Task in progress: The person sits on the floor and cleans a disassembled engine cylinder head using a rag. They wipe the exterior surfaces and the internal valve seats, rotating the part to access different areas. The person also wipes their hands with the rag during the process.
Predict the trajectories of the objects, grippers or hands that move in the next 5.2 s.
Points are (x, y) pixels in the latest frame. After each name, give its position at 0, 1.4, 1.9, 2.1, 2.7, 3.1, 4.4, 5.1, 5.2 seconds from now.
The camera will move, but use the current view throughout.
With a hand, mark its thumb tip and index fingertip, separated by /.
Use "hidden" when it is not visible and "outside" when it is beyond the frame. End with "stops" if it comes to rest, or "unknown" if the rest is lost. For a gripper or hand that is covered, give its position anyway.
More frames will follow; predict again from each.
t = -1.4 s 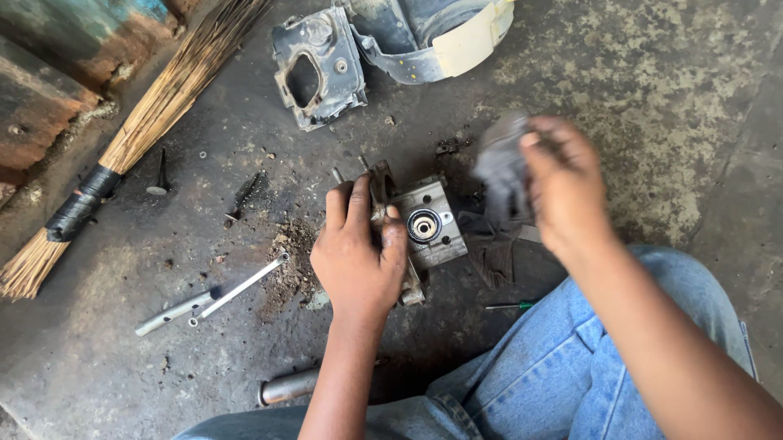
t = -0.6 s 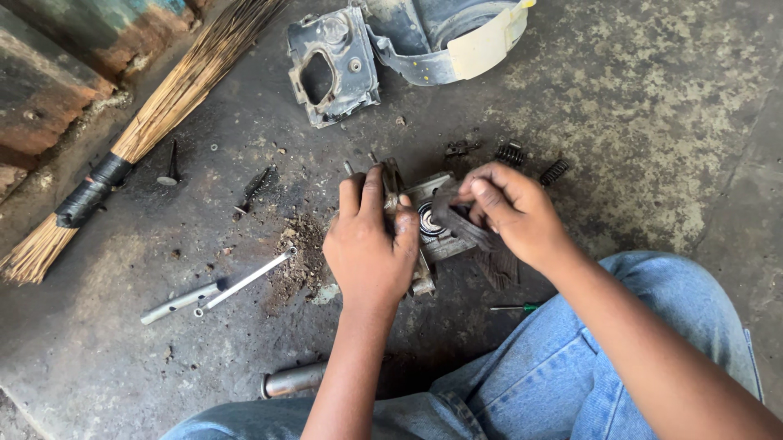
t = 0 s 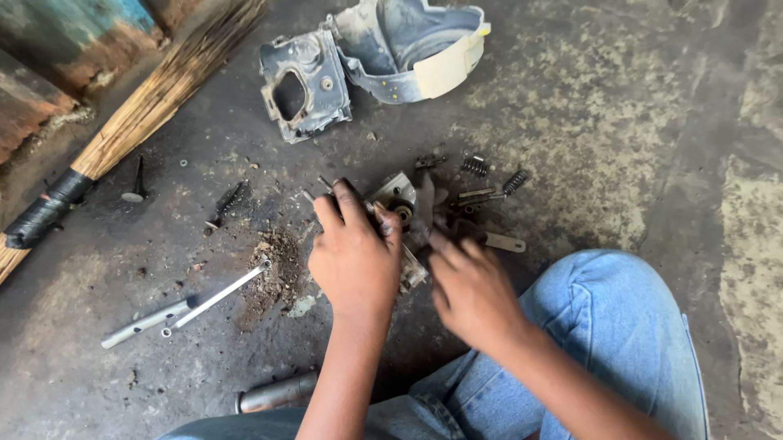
dark grey rag: (431, 218) (450, 236) (453, 240) (451, 236) (448, 232) (449, 247) (434, 235) (440, 240) (439, 243)
left hand: (384, 210)/(335, 181) (354, 214)/(307, 192) (351, 216)/(309, 191) (351, 214)/(310, 189) (377, 214)/(338, 181) (385, 212)/(350, 177) stops
right hand: (440, 285)/(436, 262) (434, 297)/(436, 290) (414, 281)/(420, 271) (449, 238)/(445, 234) (438, 233)/(448, 226) (452, 238)/(455, 222) (426, 242)/(447, 215) (434, 241)/(445, 220) (435, 248)/(444, 221)

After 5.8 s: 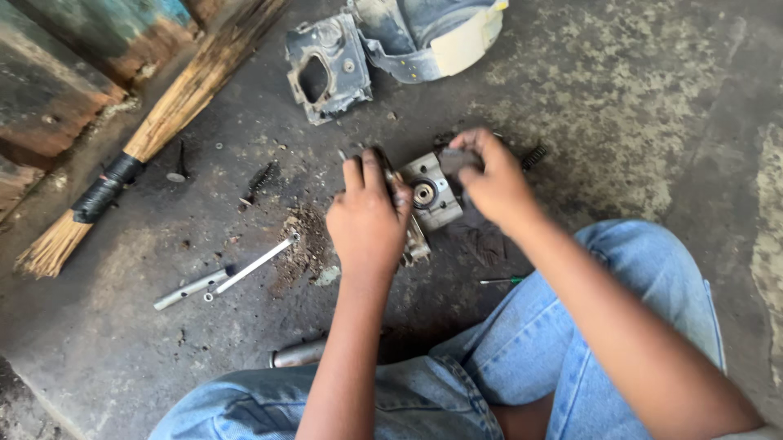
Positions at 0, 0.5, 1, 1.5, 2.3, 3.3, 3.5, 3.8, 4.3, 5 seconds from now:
dark grey rag: (461, 167) (435, 168) (430, 175) (466, 167) (468, 177) (615, 107) (561, 156) (450, 176) (429, 173) (439, 165)
right hand: (465, 170)/(458, 141) (434, 179)/(434, 164) (433, 202)/(426, 191) (481, 154)/(488, 149) (483, 149)/(483, 139) (688, 48)/(665, 50) (603, 93)/(589, 94) (458, 168)/(445, 157) (431, 193)/(435, 178) (426, 195)/(435, 186)

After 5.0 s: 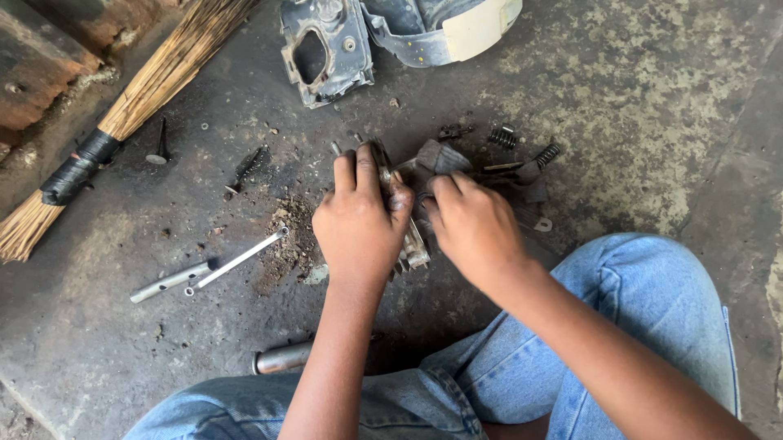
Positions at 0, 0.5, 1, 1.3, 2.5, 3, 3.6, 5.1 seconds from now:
dark grey rag: (445, 171) (446, 175) (437, 174) (438, 174) (440, 175) (444, 171) (442, 173) (442, 193)
right hand: (428, 203)/(439, 193) (430, 205)/(437, 194) (430, 211)/(424, 191) (422, 210)/(426, 185) (437, 192)/(432, 181) (429, 216)/(430, 177) (440, 204)/(443, 194) (439, 193)/(437, 188)

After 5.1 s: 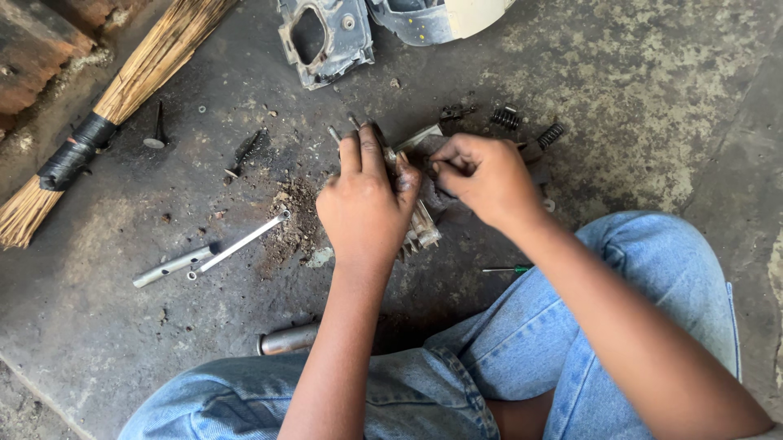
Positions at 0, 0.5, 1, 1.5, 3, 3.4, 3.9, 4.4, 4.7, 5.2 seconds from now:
dark grey rag: (443, 171) (441, 168) (439, 172) (440, 177) (451, 187) (449, 192) (504, 179) (500, 181) (507, 178) (509, 181)
right hand: (440, 172)/(438, 166) (441, 170)/(437, 154) (430, 189)/(446, 160) (437, 191)/(451, 186) (453, 188)/(459, 174) (442, 205)/(448, 191) (430, 198)/(436, 192) (438, 198)/(444, 189) (437, 202)/(443, 196) (439, 214)/(430, 199)

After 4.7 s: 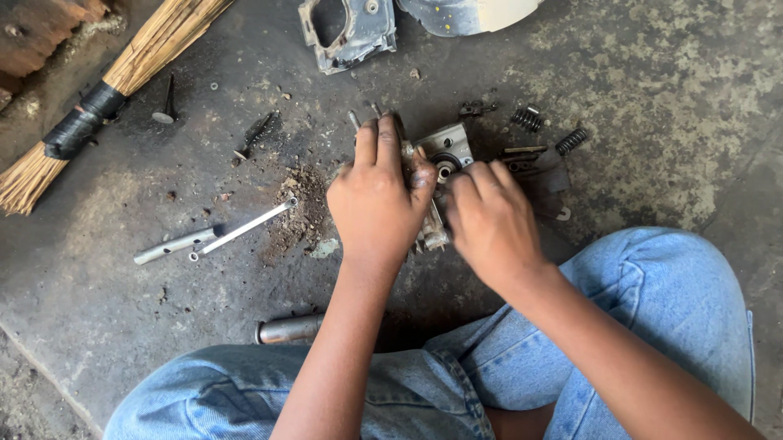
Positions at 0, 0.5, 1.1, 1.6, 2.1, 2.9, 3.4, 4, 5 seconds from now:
dark grey rag: (529, 178) (531, 182) (512, 185) (522, 182) (529, 185) (518, 192) (531, 182) (538, 182) (526, 185)

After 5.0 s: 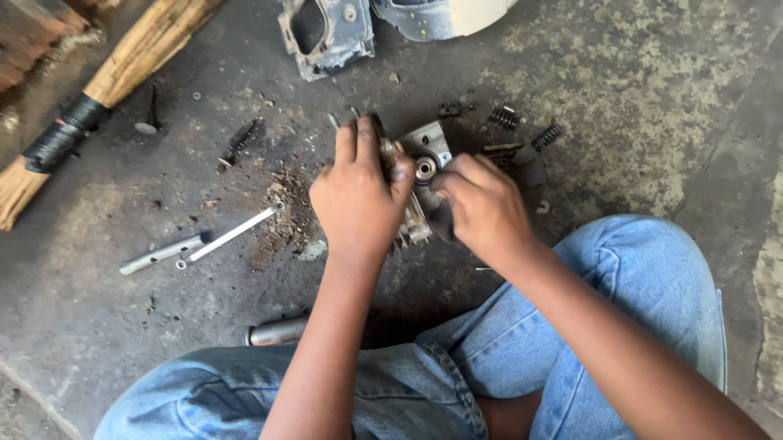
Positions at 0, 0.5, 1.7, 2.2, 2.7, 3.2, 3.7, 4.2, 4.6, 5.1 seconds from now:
metal engine cylinder head: (404, 178) (405, 176) (408, 174) (417, 180) (419, 182) (402, 177) (406, 183) (422, 189) stops
dark grey rag: (508, 175) (506, 161) (513, 171) (528, 173) (501, 155) (449, 173) (452, 172) (472, 182) (471, 187) (487, 193)
left hand: (401, 153)/(364, 115) (404, 156)/(363, 115) (385, 153)/(366, 112) (392, 154)/(390, 113) (402, 158)/(397, 116) (378, 141)/(369, 106) (383, 152)/(374, 115) (414, 170)/(408, 124) stops
right hand: (448, 192)/(443, 190) (439, 150)/(440, 144) (435, 235)/(421, 227) (586, 99)/(602, 98) (506, 130)/(516, 114) (450, 208)/(438, 188) (455, 191)/(446, 174) (445, 170)/(450, 163) (496, 193)/(460, 177) (497, 176)/(470, 172)

